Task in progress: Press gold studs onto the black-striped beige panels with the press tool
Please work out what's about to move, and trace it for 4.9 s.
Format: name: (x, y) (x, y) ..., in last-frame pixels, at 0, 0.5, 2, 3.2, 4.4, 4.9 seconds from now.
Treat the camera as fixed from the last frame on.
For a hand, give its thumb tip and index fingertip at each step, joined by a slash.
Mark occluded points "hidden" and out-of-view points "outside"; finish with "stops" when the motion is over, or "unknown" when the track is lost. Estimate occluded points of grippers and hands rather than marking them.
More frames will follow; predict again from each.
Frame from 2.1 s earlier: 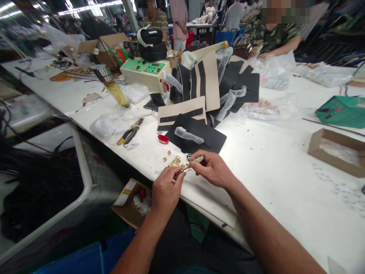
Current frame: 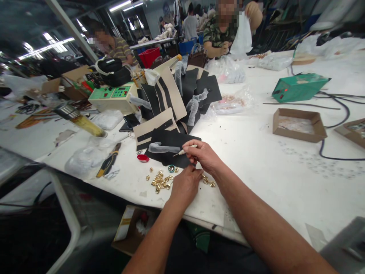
slim pointed hand tool: (185, 150) (183, 153) (175, 170) (188, 146) (177, 169) (178, 167)
small gold stud: hidden (187, 177) (168, 182) hidden hidden hidden
small gold stud: hidden hidden hidden hidden (199, 197) (184, 193)
left hand: (200, 176)/(202, 174) (191, 176)/(193, 175) (167, 182)/(169, 181) (199, 184)/(204, 177) (197, 198)/(198, 204) (182, 187)/(186, 185)
right hand: (184, 149)/(184, 148) (182, 150)/(183, 150) (172, 171)/(172, 172) (186, 145)/(185, 145) (178, 171)/(175, 170) (177, 168)/(176, 169)

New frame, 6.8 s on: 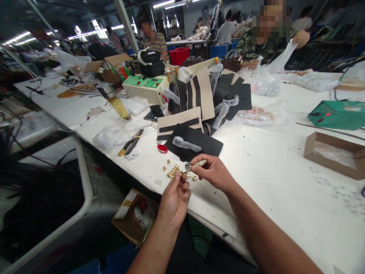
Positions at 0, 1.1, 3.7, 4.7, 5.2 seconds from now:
slim pointed hand tool: (196, 166) (196, 169) (216, 150) (203, 165) (198, 166)
small gold stud: (184, 176) (180, 180) hidden (193, 178) hidden
right hand: (189, 168)/(191, 166) (192, 172)/(192, 172) (208, 145)/(209, 150) (199, 163)/(199, 166) (193, 165)/(199, 169)

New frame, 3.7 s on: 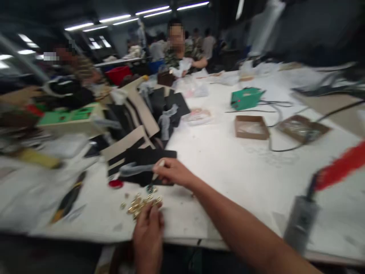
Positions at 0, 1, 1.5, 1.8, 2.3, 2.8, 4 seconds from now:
slim pointed hand tool: (157, 172) (148, 195) (145, 198) (144, 205) (153, 188) (152, 192) (150, 181)
right hand: (145, 172)/(150, 175) (143, 195)/(146, 197) (138, 200)/(147, 201) (146, 207)/(141, 206) (153, 191)/(151, 189) (150, 192)/(150, 193) (147, 181)/(150, 180)

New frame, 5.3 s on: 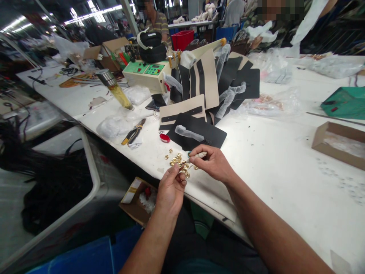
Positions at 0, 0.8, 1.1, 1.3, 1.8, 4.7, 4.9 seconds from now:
slim pointed hand tool: (195, 158) (195, 160) (196, 159) (195, 160) (202, 147) (145, 143) (145, 143)
black and beige striped panel with wrapped handle: (196, 134) (196, 134) (196, 134) (196, 134) (196, 134) (167, 225) (232, 238)
left hand: (179, 163)/(178, 164) (181, 164)/(177, 167) (181, 164)/(176, 168) (179, 164)/(177, 168) (191, 173)/(191, 176) unknown
right hand: (189, 159)/(191, 158) (192, 164)/(189, 162) (188, 159)/(189, 165) (190, 159)/(188, 163) (200, 148)/(198, 145) unknown

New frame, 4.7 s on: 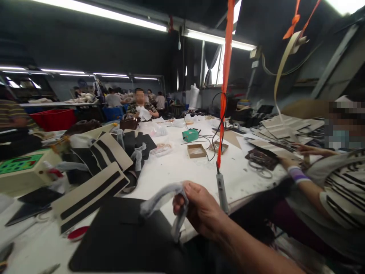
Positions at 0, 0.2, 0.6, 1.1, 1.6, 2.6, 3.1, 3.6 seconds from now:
black and beige striped panel with wrapped handle: (130, 237) (184, 231) (199, 250) outside outside (172, 261) (181, 252) (190, 247)
small gold stud: hidden hidden hidden (148, 223) (159, 218) (177, 209) (185, 235) (192, 233)
right hand: (182, 189)/(178, 199) (199, 225)/(195, 235) (218, 265)/outside (153, 224)/(149, 221) (156, 223)/(155, 222) (180, 210)/(178, 212) (188, 234)/(188, 235) (195, 237)/(194, 239)

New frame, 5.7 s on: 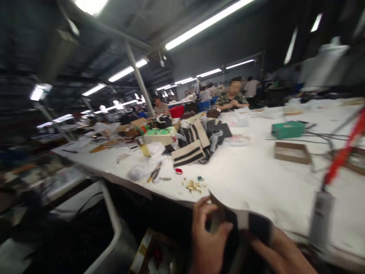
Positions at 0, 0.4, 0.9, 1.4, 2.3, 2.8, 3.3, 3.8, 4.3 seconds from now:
black and beige striped panel with wrapped handle: (240, 236) (241, 232) (241, 222) (247, 207) (249, 221) (246, 194) (246, 218) (246, 215) (242, 216)
left hand: (227, 223)/(215, 207) (238, 194)/(231, 182) (239, 193)/(234, 183) (237, 206)/(247, 194) (248, 184)/(245, 183) (250, 180)/(246, 179) (249, 190)/(249, 189) (248, 192)/(245, 187) (250, 192)/(252, 189)
right hand: (246, 227)/(237, 214) (249, 201)/(243, 199) (247, 198)/(241, 197) (260, 208)/(245, 194) (249, 185)/(251, 187) (247, 181)/(247, 180) (253, 191)/(251, 191) (254, 194)/(254, 194) (253, 193)/(254, 193)

